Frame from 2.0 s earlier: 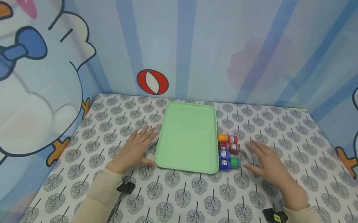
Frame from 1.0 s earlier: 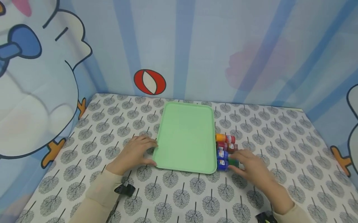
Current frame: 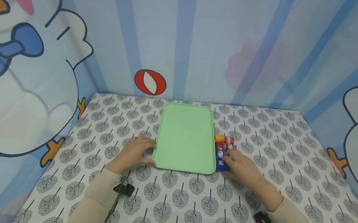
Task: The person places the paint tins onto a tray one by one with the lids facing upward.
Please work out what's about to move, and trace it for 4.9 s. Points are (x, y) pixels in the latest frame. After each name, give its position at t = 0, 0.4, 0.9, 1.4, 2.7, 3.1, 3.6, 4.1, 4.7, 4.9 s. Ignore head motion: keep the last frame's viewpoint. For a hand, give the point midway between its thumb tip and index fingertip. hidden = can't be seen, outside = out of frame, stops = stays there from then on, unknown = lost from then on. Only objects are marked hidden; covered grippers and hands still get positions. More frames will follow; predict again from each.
dark blue paint tin: (221, 165) (221, 165) (222, 164) (223, 163) (205, 159) (200, 160) (198, 161) stops
right hand: (218, 161) (219, 162) (219, 161) (220, 159) (202, 155) (196, 157) stops

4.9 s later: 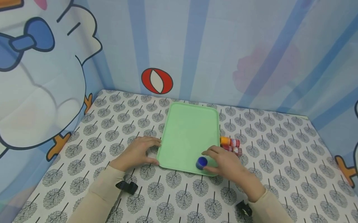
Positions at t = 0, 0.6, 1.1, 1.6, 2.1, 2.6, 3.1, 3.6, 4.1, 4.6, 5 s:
blue paint tin: (226, 157) (226, 157) (226, 157) (226, 158) (226, 158) (227, 158) (228, 158) (228, 157) (226, 154) (221, 154) (215, 152)
right hand: (200, 158) (215, 152) (224, 154) (224, 155) (223, 156) (223, 154) (225, 154) (225, 152) (221, 151) (216, 150) (211, 149)

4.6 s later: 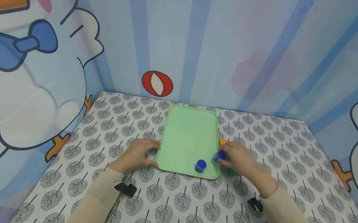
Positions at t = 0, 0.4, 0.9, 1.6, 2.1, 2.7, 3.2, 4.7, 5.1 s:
blue paint tin: (220, 157) (214, 155) (207, 154) (204, 155) stops
right hand: (215, 153) (210, 151) (205, 150) (201, 152) (200, 152) (201, 152) (205, 150) (222, 149) (223, 150)

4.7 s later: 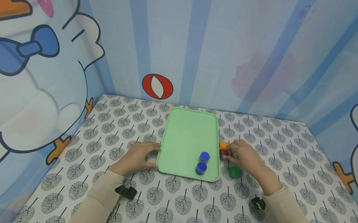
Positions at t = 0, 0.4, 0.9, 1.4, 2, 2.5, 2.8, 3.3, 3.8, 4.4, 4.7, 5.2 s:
dark red paint tin: (224, 154) (225, 154) (225, 154) (225, 155) (225, 156) (225, 154) (225, 154) (227, 152) (226, 150) (218, 148) (213, 148) (209, 148)
right hand: (222, 151) (223, 152) (222, 153) (221, 153) (221, 151) (221, 151) (222, 151) (222, 149) (220, 146) (212, 145) (209, 145) (205, 146)

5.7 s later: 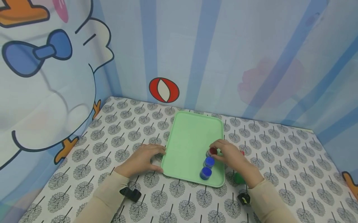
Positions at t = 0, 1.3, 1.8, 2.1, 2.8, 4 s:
right hand: (208, 149) (210, 148) (217, 147) (220, 145) (226, 146) (225, 150)

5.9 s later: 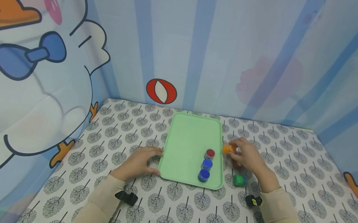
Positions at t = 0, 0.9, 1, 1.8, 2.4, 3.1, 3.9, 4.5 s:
orange paint tin: (228, 149) (226, 146) (223, 145) (213, 144) stops
right hand: (225, 145) (222, 143) (220, 142) (210, 140) (207, 141) (207, 141) (211, 140) (217, 140)

